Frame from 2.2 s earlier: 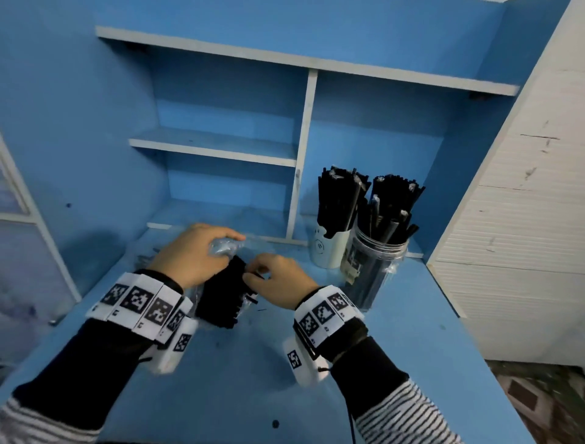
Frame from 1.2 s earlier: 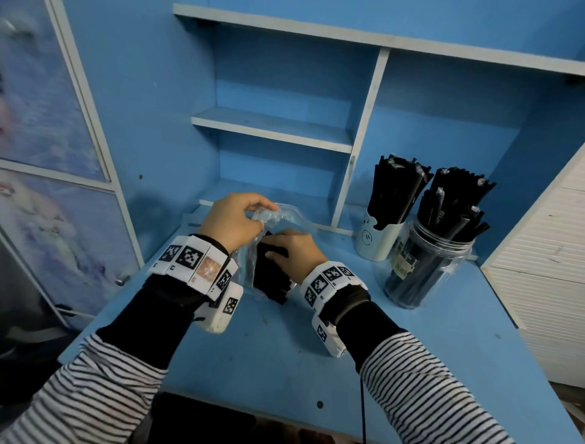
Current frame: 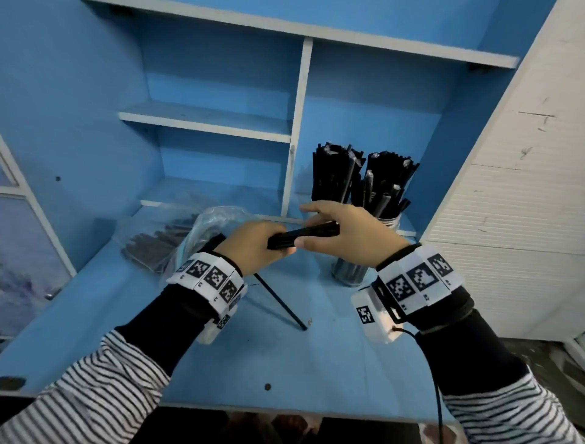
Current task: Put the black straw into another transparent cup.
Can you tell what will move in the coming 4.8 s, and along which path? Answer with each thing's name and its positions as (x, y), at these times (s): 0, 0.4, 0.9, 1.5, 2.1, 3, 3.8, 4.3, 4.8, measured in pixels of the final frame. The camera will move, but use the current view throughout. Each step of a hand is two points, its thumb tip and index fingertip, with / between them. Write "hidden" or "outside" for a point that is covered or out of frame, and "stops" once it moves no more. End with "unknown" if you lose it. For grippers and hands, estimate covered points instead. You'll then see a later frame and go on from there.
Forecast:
bundle of black straws: (283, 240) (265, 234) (274, 219) (302, 235) (303, 232) (425, 134) (423, 161) (409, 163) (383, 207)
single black straw: (278, 299) (278, 299) (269, 250) hidden hidden hidden hidden hidden hidden
left hand: (293, 247)/(281, 252) (281, 241)/(278, 236) (294, 232)/(287, 231) (328, 241)/(323, 247) (328, 246)/(318, 255) (386, 241)/(339, 183) (384, 241)/(360, 195) (382, 242)/(357, 201) (382, 243)/(356, 200)
right hand: (297, 239)/(298, 205) (273, 305)/(287, 294) (303, 229)/(301, 227) (311, 170)/(292, 141) (297, 207)/(334, 142) (414, 109)/(427, 118) (422, 135)/(434, 138) (396, 149)/(417, 154) (366, 161)/(389, 128)

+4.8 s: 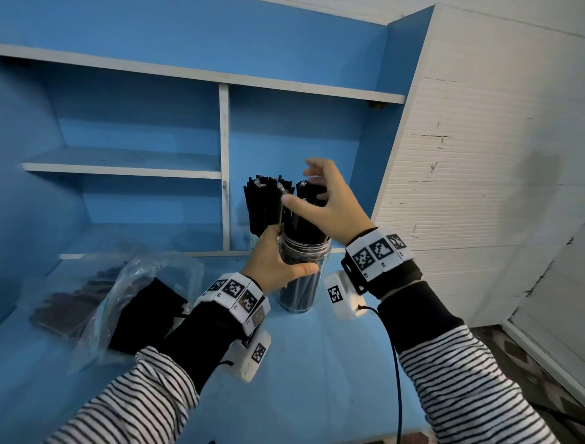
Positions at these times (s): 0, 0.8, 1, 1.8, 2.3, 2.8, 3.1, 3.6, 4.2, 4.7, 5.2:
clear plastic bag of straws: (117, 307) (117, 307) (117, 307) (80, 320) (77, 315) (88, 312) (105, 308) stops
bundle of black straws: hidden hidden hidden (151, 307) (150, 299) (158, 286) (168, 280) (228, 264) (233, 278) (251, 269) (300, 190)
left hand: (316, 266)/(289, 227) (245, 262)/(247, 242) (173, 269)/(187, 250) (129, 274)/(155, 252) (128, 273)/(152, 250) (124, 273)/(148, 250) (144, 273)/(171, 242) (254, 266)/(240, 275) (258, 283)/(251, 297) (278, 290)/(269, 298) (313, 257)/(269, 208)
right hand: (285, 193)/(304, 161) (274, 213)/(256, 201) (215, 267)/(193, 272) (146, 322)/(132, 293) (154, 303)/(133, 294) (167, 291)/(146, 282) (205, 285)/(175, 280) (241, 253)/(212, 235) (212, 244)/(207, 215) (223, 256)/(228, 246) (282, 168)/(293, 179)

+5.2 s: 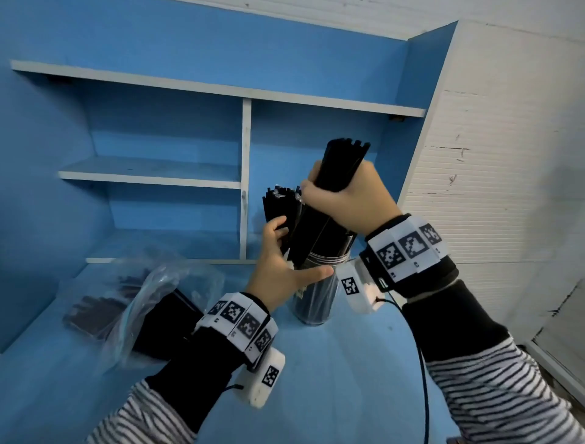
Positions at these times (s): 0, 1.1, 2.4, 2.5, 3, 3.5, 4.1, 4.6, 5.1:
clear plastic bag of straws: (142, 311) (142, 311) (142, 311) (142, 311) (104, 320) (108, 318) (118, 320) (124, 306) (124, 306)
bundle of black straws: (322, 203) (324, 247) hidden hidden hidden hidden hidden hidden hidden
bundle of black straws: hidden hidden hidden hidden (169, 315) (168, 305) (181, 296) (222, 291) (227, 263)
left hand: (332, 269)/(289, 219) (334, 277)/(309, 240) (184, 280)/(198, 247) (171, 295)/(192, 259) (146, 284)/(170, 264) (142, 281)/(171, 259) (140, 287)/(169, 264) (238, 311)/(247, 275) (252, 256)/(243, 273)
right hand: (304, 181)/(314, 192) (301, 215)/(321, 179) (218, 295)/(208, 297) (195, 324)/(189, 321) (161, 335)/(155, 303) (169, 311)/(158, 301) (190, 304)/(174, 299) (241, 297)/(220, 295) (256, 235)/(263, 233)

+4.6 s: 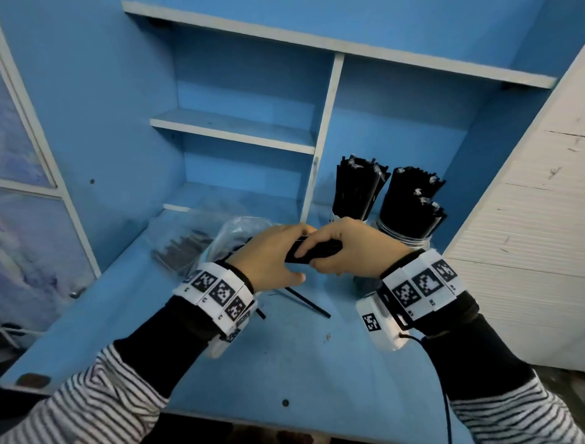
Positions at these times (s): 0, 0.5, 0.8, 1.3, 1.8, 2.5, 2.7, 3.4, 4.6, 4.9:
bundle of black straws: (294, 253) (303, 226) (284, 232) (279, 230) (284, 224) (316, 253) (314, 239) (423, 175) (467, 163) (424, 190)
single black straw: (302, 298) (302, 298) (302, 298) (289, 296) (302, 239) hidden hidden hidden hidden hidden
left hand: (305, 275)/(318, 242) (325, 224)/(314, 239) (306, 230)/(298, 237) (299, 226)/(294, 233) (307, 218)/(307, 232) (335, 264)/(326, 279) (336, 246)/(323, 263) (397, 259)/(373, 216) (410, 265)/(387, 216) (410, 265)/(387, 217)
right hand: (314, 262)/(294, 257) (341, 201)/(345, 201) (321, 236)/(308, 255) (300, 306)/(310, 297) (316, 225)/(322, 228) (311, 214)/(306, 198) (314, 214)/(343, 156) (400, 158)/(407, 175) (459, 141)/(467, 160) (405, 174)/(421, 192)

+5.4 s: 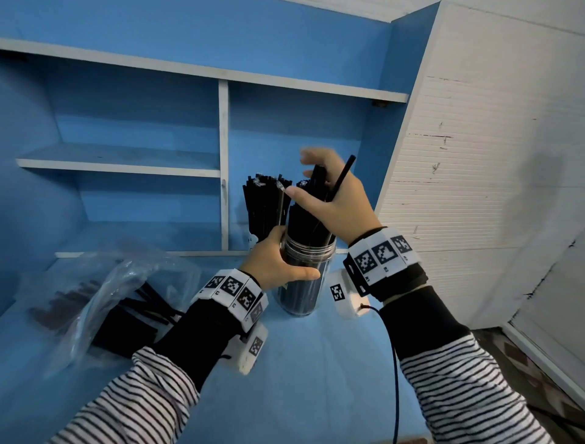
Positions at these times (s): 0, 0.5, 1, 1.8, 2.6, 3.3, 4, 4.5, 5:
bundle of black straws: (312, 224) (309, 237) hidden hidden hidden hidden hidden hidden hidden
bundle of black straws: hidden hidden hidden hidden (135, 317) (144, 295) (189, 295) (216, 264) (228, 280)
left hand: (318, 272)/(295, 231) (319, 273)/(295, 231) (319, 274)/(295, 232) (224, 264)/(235, 242) (120, 286)/(151, 258) (119, 282)/(145, 252) (190, 313)/(211, 260) (244, 263)/(226, 281) (252, 267)/(250, 281)
right hand: (289, 187)/(302, 157) (312, 185)/(310, 160) (299, 203)/(293, 186) (256, 217)/(248, 213) (128, 336)/(121, 303) (149, 302)/(132, 293) (204, 307)/(181, 299) (225, 236)/(220, 220) (206, 222)/(201, 210)

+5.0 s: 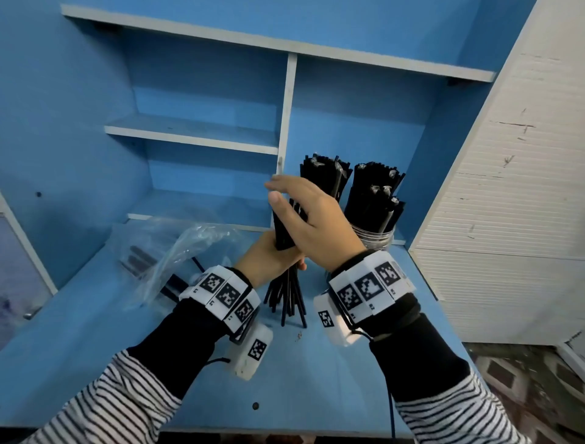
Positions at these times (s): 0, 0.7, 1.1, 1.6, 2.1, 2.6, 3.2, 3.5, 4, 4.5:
bundle of black straws: (286, 255) (281, 256) (284, 256) (319, 258) (397, 150) (413, 158) (390, 183) (376, 201) (365, 220) (362, 227)
left hand: (307, 245)/(305, 258) (306, 258)/(299, 268) (306, 264)/(295, 278) (342, 297)/(325, 297) (382, 259)/(354, 204) (383, 259)/(360, 208) (383, 261)/(365, 213) (382, 260)/(368, 216) stops
right hand: (273, 195)/(267, 183) (266, 215)/(268, 208) (275, 224)/(283, 191) (303, 243)/(305, 247) (382, 139)/(389, 149) (408, 141)/(412, 151) (374, 171)/(383, 181) (346, 198)/(369, 181) (364, 182)/(359, 168) (357, 196)/(352, 182)

